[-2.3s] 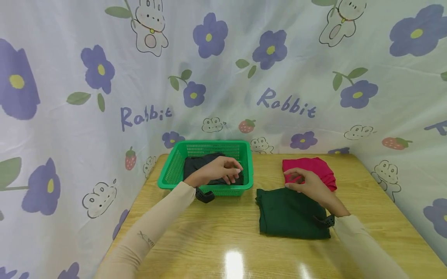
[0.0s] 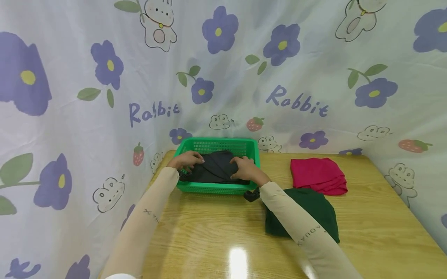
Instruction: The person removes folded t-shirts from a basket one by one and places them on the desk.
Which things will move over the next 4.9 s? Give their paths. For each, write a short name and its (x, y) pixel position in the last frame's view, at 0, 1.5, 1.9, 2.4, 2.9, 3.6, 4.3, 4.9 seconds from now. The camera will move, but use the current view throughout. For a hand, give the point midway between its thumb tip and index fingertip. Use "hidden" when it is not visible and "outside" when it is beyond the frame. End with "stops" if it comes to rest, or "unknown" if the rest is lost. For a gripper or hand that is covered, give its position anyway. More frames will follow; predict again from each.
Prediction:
folded dark gray t-shirt: (217, 168) (216, 169) (215, 169) (215, 169) (215, 168) (220, 165) (228, 162) (238, 161)
left hand: (195, 161) (194, 165) (196, 166) (194, 168) (193, 165) (197, 162) (202, 159) (211, 157)
right hand: (223, 171) (223, 167) (219, 171) (219, 171) (219, 167) (226, 162) (237, 160) (247, 159)

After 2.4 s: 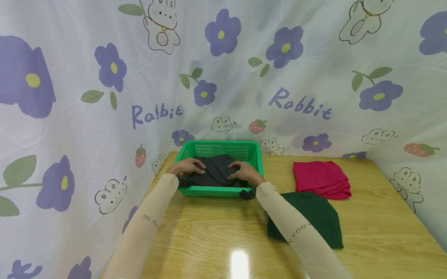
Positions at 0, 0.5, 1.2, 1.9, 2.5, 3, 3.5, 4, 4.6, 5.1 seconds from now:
folded dark gray t-shirt: (217, 171) (217, 171) (222, 167) (230, 165) (240, 164) (251, 164) (262, 166) (276, 170) (295, 177) (309, 185)
left hand: (196, 170) (195, 167) (198, 164) (204, 161) (213, 159) (222, 159) (233, 160) (246, 163) (265, 170) (280, 176)
right hand: (221, 173) (221, 169) (228, 165) (239, 163) (250, 162) (261, 163) (274, 166) (288, 170) (308, 179) (325, 187)

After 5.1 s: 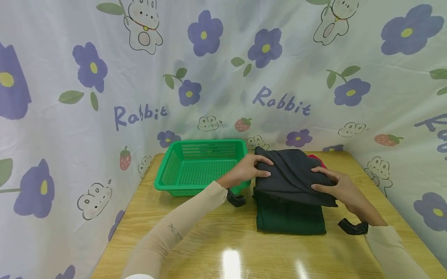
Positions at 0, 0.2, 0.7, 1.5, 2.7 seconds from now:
folded dark gray t-shirt: (292, 177) (299, 179) (314, 184) (338, 192) (356, 206)
left hand: (265, 170) (271, 172) (288, 178) (311, 188) (331, 205)
right hand: (307, 179) (313, 181) (329, 185) (351, 193) (370, 207)

